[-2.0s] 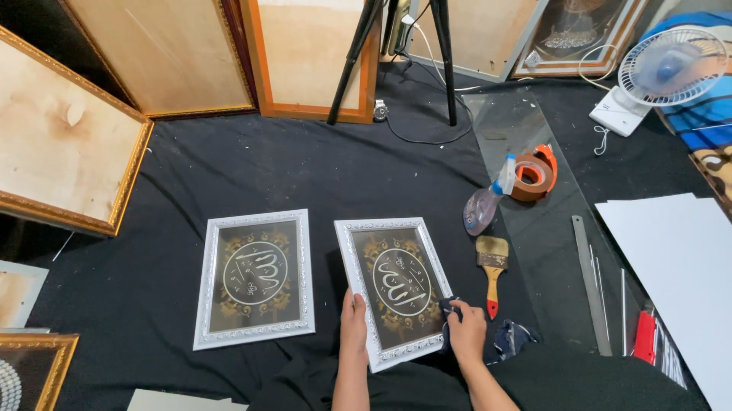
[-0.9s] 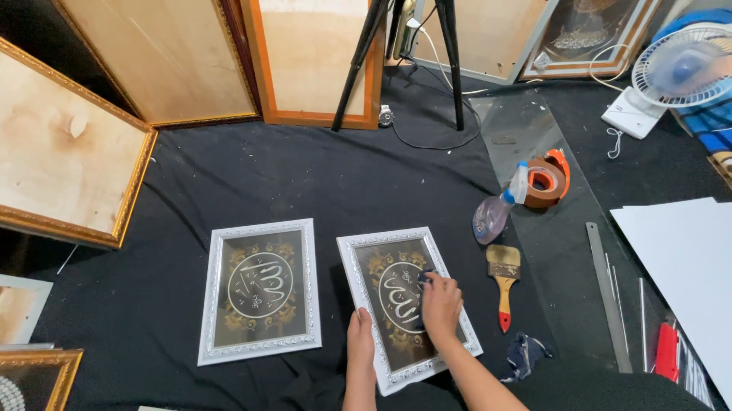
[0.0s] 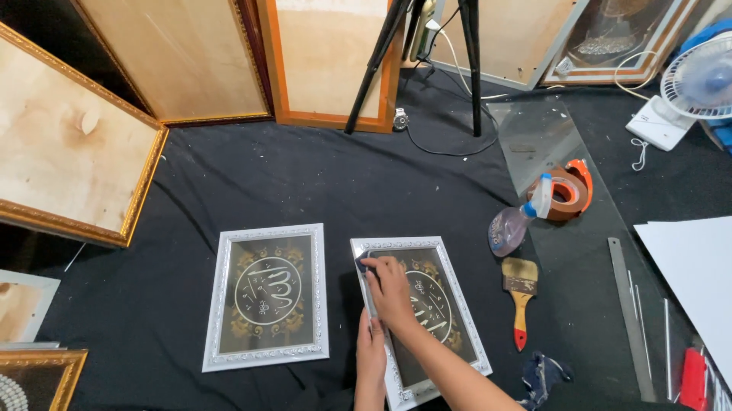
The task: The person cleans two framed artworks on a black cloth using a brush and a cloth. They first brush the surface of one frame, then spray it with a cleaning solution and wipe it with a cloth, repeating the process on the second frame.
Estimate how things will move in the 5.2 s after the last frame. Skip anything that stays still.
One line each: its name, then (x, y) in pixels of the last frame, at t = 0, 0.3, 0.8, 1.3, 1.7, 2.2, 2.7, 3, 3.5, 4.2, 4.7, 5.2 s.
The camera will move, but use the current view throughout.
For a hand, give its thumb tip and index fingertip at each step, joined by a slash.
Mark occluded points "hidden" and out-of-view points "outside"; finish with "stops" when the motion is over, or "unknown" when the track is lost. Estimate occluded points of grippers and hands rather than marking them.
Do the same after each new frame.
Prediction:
small dark blue wiping cloth: (365, 263) (415, 249) (427, 251) (450, 278) (477, 345) (444, 261) (462, 302) (471, 351) (434, 253) (437, 340) (410, 258) (415, 363)
right hand: (370, 272)/(363, 262) (419, 255)/(417, 249) (429, 257)/(427, 249) (452, 280)/(451, 270) (476, 349)/(480, 345) (445, 262)/(445, 256) (466, 322)/(458, 301) (481, 359)/(475, 351) (436, 256)/(433, 244) (452, 347)/(437, 339) (418, 267)/(409, 254) (432, 380)/(412, 368)

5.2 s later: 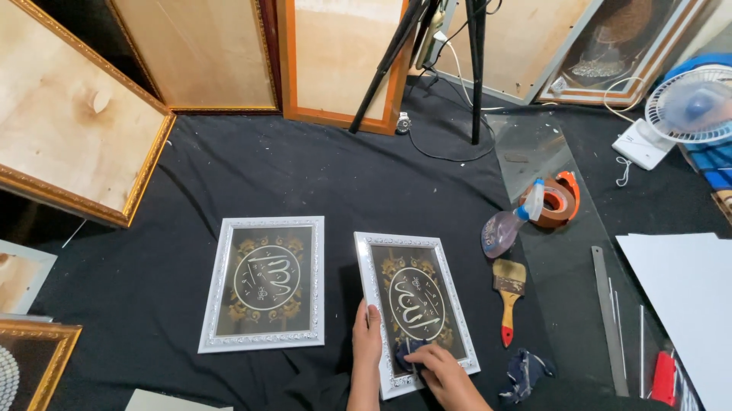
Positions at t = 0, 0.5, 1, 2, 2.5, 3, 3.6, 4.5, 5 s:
small dark blue wiping cloth: (407, 353) (379, 245) (398, 360) (394, 230) (428, 235) (434, 238) (449, 287) (459, 356) (419, 379)
left hand: (371, 305)/(366, 296) (370, 305)/(364, 301) (371, 306)/(367, 297) (374, 306)/(369, 299) (374, 305)/(368, 299) (372, 304)/(364, 303) (370, 304)/(363, 299) (361, 310)/(352, 301) (361, 307)/(359, 307)
right hand: (423, 369)/(404, 358) (392, 252)/(380, 241) (405, 374)/(397, 358) (403, 239)/(391, 230) (437, 247)/(425, 234) (441, 248)/(433, 235) (453, 279)/(455, 272) (464, 349)/(471, 344) (414, 377)/(425, 378)

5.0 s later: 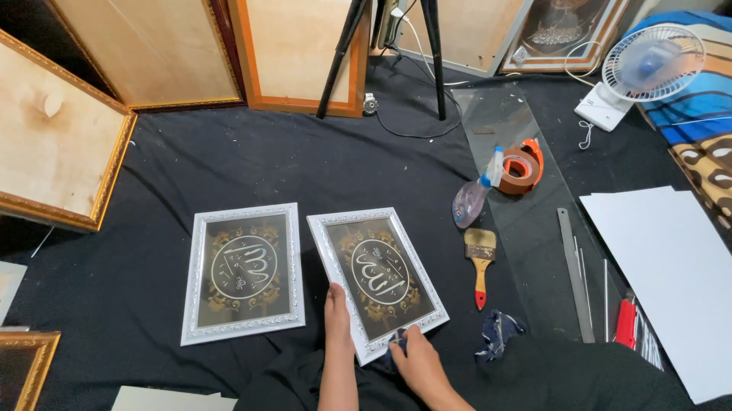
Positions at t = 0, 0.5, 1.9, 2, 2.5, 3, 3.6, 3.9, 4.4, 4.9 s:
small dark blue wiping cloth: (396, 345) (382, 335) (353, 307) (347, 289) (321, 222) (341, 258) (338, 262) (323, 214) (372, 334) (329, 239)
left hand: (333, 282)/(334, 284) (335, 282)/(333, 285) (312, 288)/(340, 266) (314, 287)/(341, 266) (333, 281)/(342, 273) (314, 285)/(344, 260) (315, 285)/(343, 261) (312, 283)/(342, 259) (314, 285)/(346, 260) (333, 281)/(341, 283)
right hand: (390, 344)/(402, 344) (391, 352)/(383, 344) (359, 318)/(352, 306) (352, 300)/(345, 288) (325, 227)/(321, 218) (343, 271)/(338, 254) (342, 274)/(336, 262) (320, 223)/(318, 211) (378, 350)/(367, 328) (332, 249)/(326, 235)

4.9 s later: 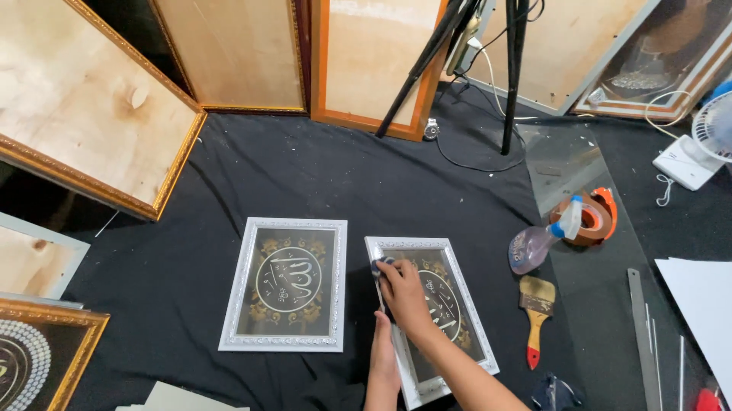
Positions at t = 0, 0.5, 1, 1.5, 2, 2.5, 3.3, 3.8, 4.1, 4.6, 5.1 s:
small dark blue wiping cloth: (381, 267) (387, 236) (408, 239) (449, 255) (475, 314) (481, 367) (482, 361) (421, 373) (481, 364) (408, 355) (409, 362)
left hand: (379, 312)/(383, 313) (392, 309)/(379, 298) (391, 306)/(377, 298) (388, 306)/(375, 296) (390, 306)/(377, 295) (389, 312)/(384, 310) (390, 315)/(384, 313) (387, 315)/(384, 312) (387, 316)/(386, 312) (377, 312)/(405, 304) (370, 311)/(389, 290)
right hand: (383, 278)/(379, 263) (397, 241)/(385, 234) (418, 241)/(404, 232) (457, 246)/(454, 239) (480, 308)/(477, 299) (494, 358)/(491, 357) (486, 369)/(486, 359) (427, 392)/(421, 374) (490, 366)/(485, 351) (412, 373)/(405, 350) (412, 380)/(407, 357)

